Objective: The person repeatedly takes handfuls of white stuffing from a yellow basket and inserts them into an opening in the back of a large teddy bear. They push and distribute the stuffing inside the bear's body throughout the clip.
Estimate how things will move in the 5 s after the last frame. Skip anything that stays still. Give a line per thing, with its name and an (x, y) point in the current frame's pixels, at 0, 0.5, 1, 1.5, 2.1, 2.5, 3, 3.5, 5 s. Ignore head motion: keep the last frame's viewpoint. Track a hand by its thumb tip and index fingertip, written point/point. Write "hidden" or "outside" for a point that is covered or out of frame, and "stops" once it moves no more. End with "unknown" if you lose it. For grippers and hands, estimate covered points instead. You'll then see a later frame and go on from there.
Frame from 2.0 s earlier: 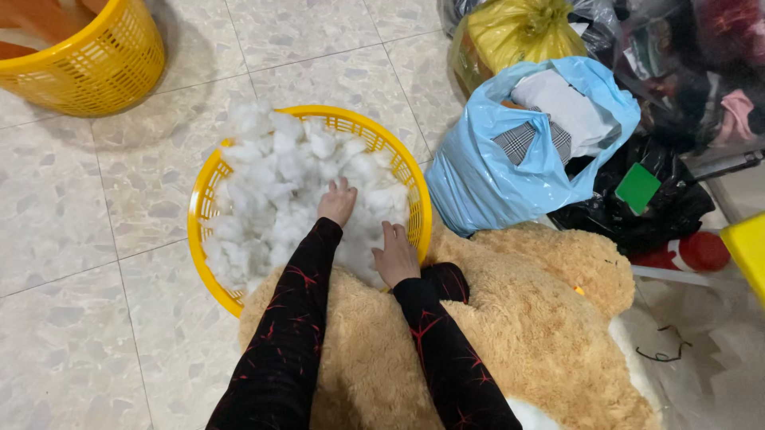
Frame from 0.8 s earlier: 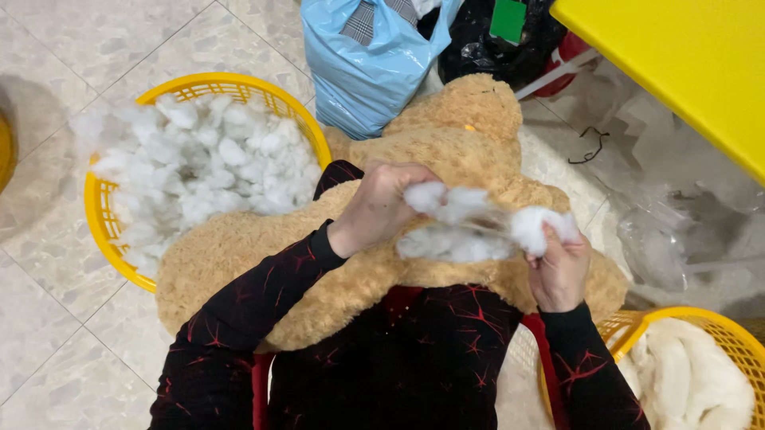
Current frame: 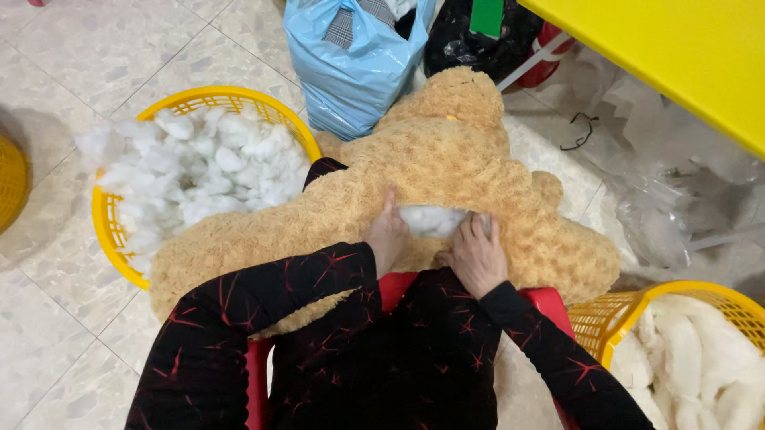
large tan teddy bear: (418, 185) (422, 192) (410, 199) (410, 199) (410, 199) (410, 199) (435, 195) (399, 173) (399, 173)
handful of white stuffing: hidden hidden hidden hidden (259, 134) (418, 148) hidden hidden hidden
left hand: (394, 239)/(397, 222) (408, 265)/(406, 239) (233, 119)/(234, 119) (229, 154)/(230, 151) (247, 134)/(246, 130) (375, 159)/(372, 144) (406, 198)/(402, 199) (282, 150)/(266, 131) (386, 171)/(396, 146)
right hand: (443, 258)/(465, 229) (435, 276)/(432, 230) (257, 145)/(256, 142) (283, 186)/(281, 165) (258, 141)/(266, 120) (439, 162)/(443, 158) (392, 256)/(422, 240) (302, 198)/(297, 164) (421, 170)/(422, 165)

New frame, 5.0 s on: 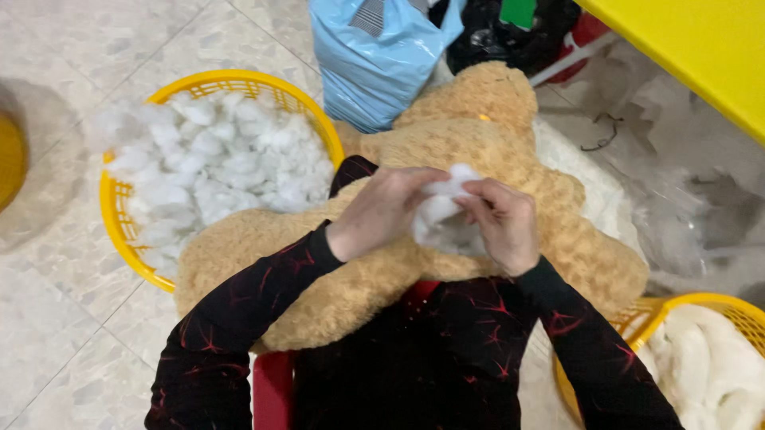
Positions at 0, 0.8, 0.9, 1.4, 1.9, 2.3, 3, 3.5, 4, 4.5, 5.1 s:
large tan teddy bear: (436, 191) (448, 203) (443, 203) (445, 206) (435, 211) (435, 211) (435, 211) (435, 211) (435, 211) (435, 211) (446, 206)
handful of white stuffing: (446, 197) (469, 247) hidden hidden hidden hidden hidden hidden hidden hidden hidden
handful of white stuffing: hidden hidden hidden hidden hidden hidden (258, 181) (261, 149) (333, 150) (500, 239) (460, 248)
left hand: (429, 202)/(442, 177) (441, 272)/(451, 246) (440, 272)/(447, 249) (428, 272)/(442, 254) (224, 152)/(226, 124) (227, 148)/(230, 146) (244, 173)/(252, 169) (249, 148)/(256, 139) (314, 154)/(321, 132) (484, 253)/(501, 238) (442, 280)/(455, 253)
right hand: (463, 200)/(463, 195) (481, 278)/(478, 263) (478, 275)/(475, 268) (487, 291)/(488, 268) (277, 194)/(272, 169) (289, 189)/(286, 166) (314, 193)/(314, 168) (309, 187)/(317, 158) (345, 152)/(343, 133) (508, 244)/(506, 221) (473, 281)/(470, 252)

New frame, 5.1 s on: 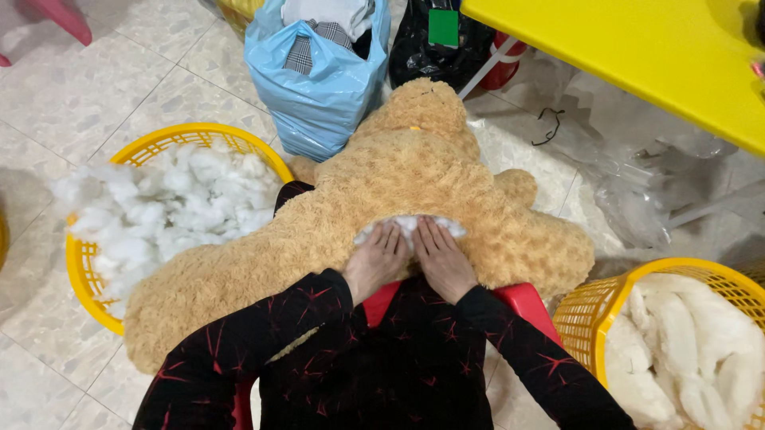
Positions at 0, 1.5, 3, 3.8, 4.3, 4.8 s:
large tan teddy bear: (394, 191) (349, 186) (349, 186) (396, 203) (385, 198) (372, 184)
handful of white stuffing: hidden hidden (257, 130) (414, 241) hidden hidden
left hand: (395, 261)/(403, 232) (230, 153)/(225, 148) (249, 132)/(248, 116) (402, 285)/(412, 256) (393, 267)/(409, 246) (217, 117)/(213, 104)
right hand: (426, 258)/(417, 228) (233, 160)/(237, 153) (286, 123)/(279, 112) (440, 273)/(435, 253) (428, 273)/(426, 242) (255, 152)/(252, 135)

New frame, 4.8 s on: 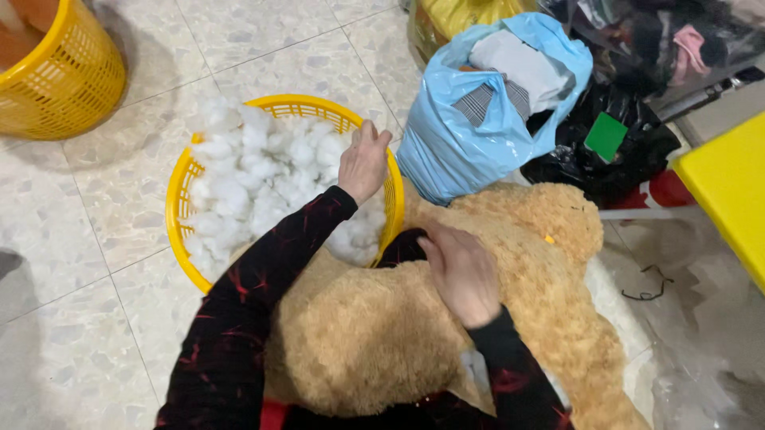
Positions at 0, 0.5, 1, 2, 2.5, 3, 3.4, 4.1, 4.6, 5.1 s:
large tan teddy bear: (502, 287) (502, 287) (502, 287) (484, 299) (476, 287) stops
handful of white stuffing: hidden (362, 183) (382, 210) (509, 370) hidden hidden hidden hidden hidden hidden
left hand: (381, 156)/(386, 143) (363, 201)/(363, 200) (371, 211)/(384, 205) (470, 420)/(500, 378) (493, 385)/(510, 350) (393, 290)/(404, 255) (262, 151)/(233, 106) (338, 206)/(338, 205) (324, 212)/(337, 197) (319, 206)/(314, 170)
right hand: (427, 243)/(432, 223) (400, 197)/(404, 181) (420, 195)/(394, 186) outside/(503, 389) (502, 416)/(524, 383) (418, 331)/(433, 301) (306, 246)/(311, 229) (335, 232)/(335, 223) (381, 205)/(355, 202) (382, 218)/(398, 192)

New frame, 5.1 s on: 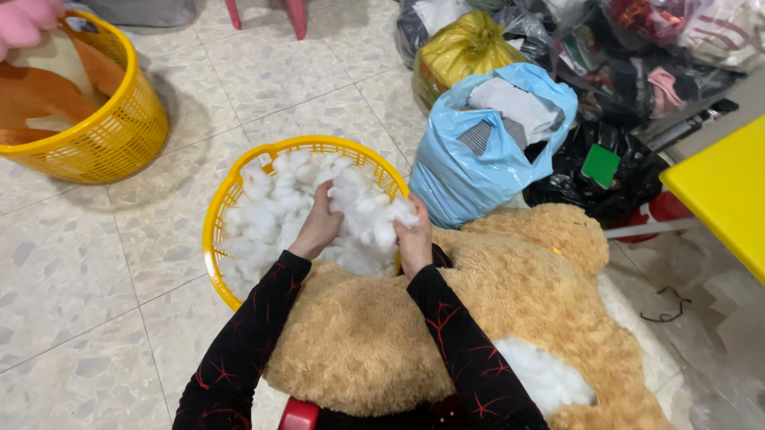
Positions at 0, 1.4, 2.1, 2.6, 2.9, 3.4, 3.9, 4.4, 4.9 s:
large tan teddy bear: (490, 299) (496, 289) (503, 295) (499, 289) (503, 291) (493, 282) (493, 290) (488, 296) (488, 296)
handful of white stuffing: (371, 211) (518, 355) hidden hidden hidden hidden hidden hidden hidden
left hand: (338, 213)/(334, 181) (491, 385)/(509, 354) (503, 363)/(517, 329) (493, 295)/(538, 260) (490, 376)/(522, 341) (508, 356)/(506, 313) (481, 355)/(489, 319) (413, 183)/(418, 170) (340, 221)/(342, 219)
right hand: (395, 224)/(409, 201) (513, 401)/(530, 368) (530, 383)/(577, 353) (527, 336)/(574, 293) (524, 395)/(546, 355) (514, 361)/(530, 328) (520, 389)/(556, 349) (480, 301)/(485, 277) (365, 225)/(371, 222)

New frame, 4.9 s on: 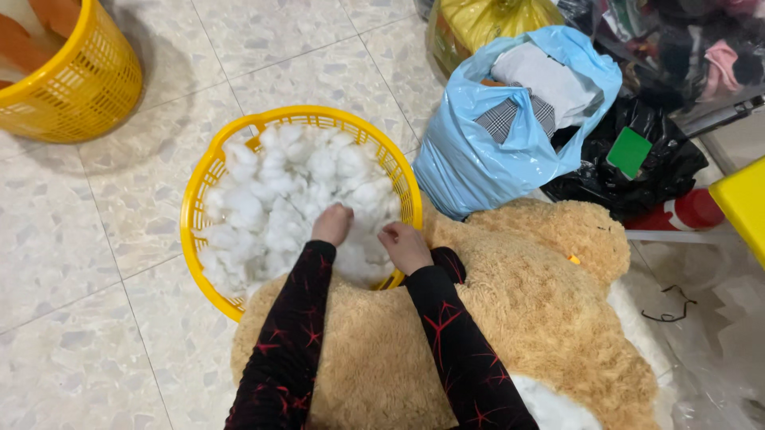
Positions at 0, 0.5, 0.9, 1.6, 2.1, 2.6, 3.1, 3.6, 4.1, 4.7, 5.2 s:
large tan teddy bear: (496, 317) (496, 317) (496, 317) (531, 316) (523, 316) (527, 321) (523, 321) (491, 325) stops
handful of white stuffing: (356, 221) (389, 199) (484, 251) (562, 401) (543, 385) hidden hidden hidden hidden hidden hidden
left hand: (350, 222)/(352, 219) (385, 208)/(381, 183) (465, 258)/(478, 245) (531, 382)/(540, 382) (511, 410)/(535, 382) (496, 418)/(509, 397) (496, 401)/(522, 357) (433, 315)/(438, 277) (295, 231)/(287, 214) (319, 225)/(321, 208) (304, 226)/(315, 214)
right hand: (379, 236)/(385, 230) (403, 199)/(401, 199) (496, 250)/(500, 239) (582, 414)/(594, 402) (538, 421)/(544, 393) outside/(543, 420) (510, 408)/(528, 360) (550, 389)/(561, 362) (329, 290)/(325, 278) (353, 247)/(365, 223) (378, 233)/(376, 224)

